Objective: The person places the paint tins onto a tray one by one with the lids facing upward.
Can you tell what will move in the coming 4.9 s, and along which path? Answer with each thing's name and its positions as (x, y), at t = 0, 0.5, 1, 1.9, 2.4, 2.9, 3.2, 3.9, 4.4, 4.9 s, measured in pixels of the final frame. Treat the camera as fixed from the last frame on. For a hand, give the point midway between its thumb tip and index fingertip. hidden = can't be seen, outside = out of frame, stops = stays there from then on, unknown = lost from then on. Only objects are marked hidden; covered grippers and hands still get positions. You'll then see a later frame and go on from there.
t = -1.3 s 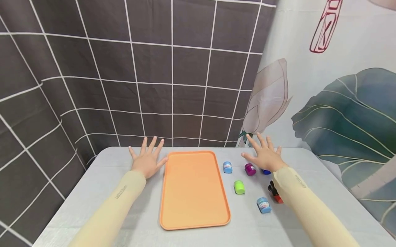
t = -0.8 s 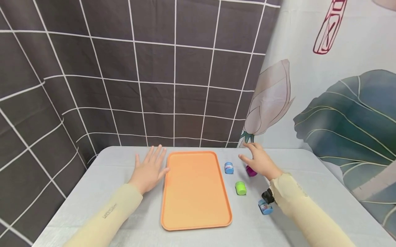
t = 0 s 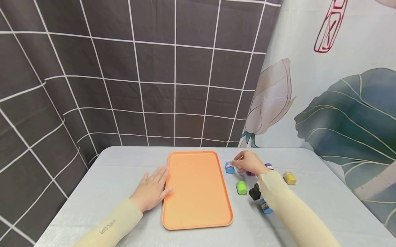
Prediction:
light blue paint tin: (230, 167) (230, 169) (228, 168) (220, 159) (209, 157) (196, 158) (188, 159) (178, 161) stops
right hand: (236, 163) (233, 167) (231, 168) (223, 157) (213, 156) (198, 157) (189, 159) (180, 163) stops

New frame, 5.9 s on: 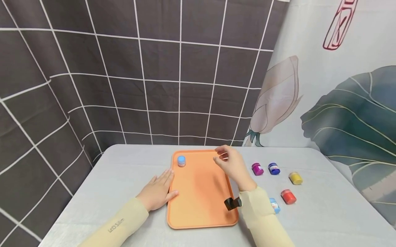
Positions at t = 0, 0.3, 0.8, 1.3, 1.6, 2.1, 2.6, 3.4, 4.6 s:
purple paint tin: (257, 169) (257, 169) (257, 169) (257, 169) (257, 169) (256, 168) (255, 164) (240, 156) (212, 155)
right hand: (217, 155) (234, 154) (249, 155) (258, 161) (260, 166) (261, 170) (259, 165) (242, 155) (213, 154)

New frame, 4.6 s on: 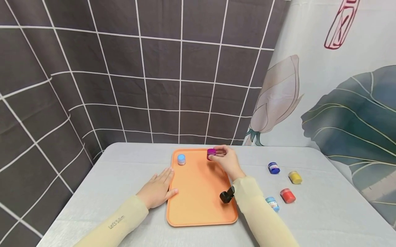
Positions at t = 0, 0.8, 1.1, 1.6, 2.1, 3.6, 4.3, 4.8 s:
purple paint tin: (212, 154) (198, 155) (195, 157) stops
right hand: (214, 153) (199, 156) (197, 157) (197, 159) (198, 159) (248, 177) (248, 186) (249, 185)

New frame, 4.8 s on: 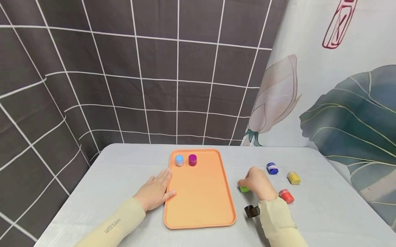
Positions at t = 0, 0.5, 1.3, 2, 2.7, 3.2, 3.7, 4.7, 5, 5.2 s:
lime green paint tin: (244, 187) (241, 177) (230, 167) (218, 161) (209, 157) (207, 159) stops
right hand: (247, 186) (243, 177) (232, 166) (220, 159) (211, 156) (207, 158) (209, 160) (229, 154) (240, 154) (249, 156)

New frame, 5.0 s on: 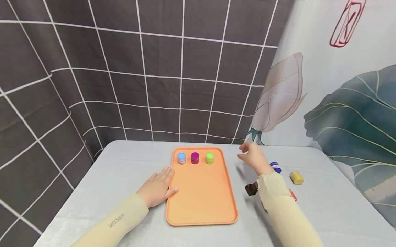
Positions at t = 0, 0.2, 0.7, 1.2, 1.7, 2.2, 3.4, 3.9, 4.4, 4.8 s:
dark blue paint tin: (276, 167) (276, 167) (276, 167) (276, 167) (274, 169) (274, 167) (244, 155) (229, 155) (213, 158) (201, 161)
right hand: (242, 153) (252, 155) (271, 162) (279, 167) (279, 167) (278, 167) (248, 154) (232, 155) (215, 157) (202, 160)

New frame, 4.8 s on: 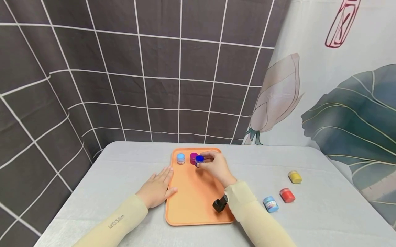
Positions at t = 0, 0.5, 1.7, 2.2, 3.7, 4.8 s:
dark blue paint tin: (199, 161) (190, 165) (181, 173) stops
right hand: (201, 161) (191, 166) (182, 174) (182, 174) (230, 171) (268, 195)

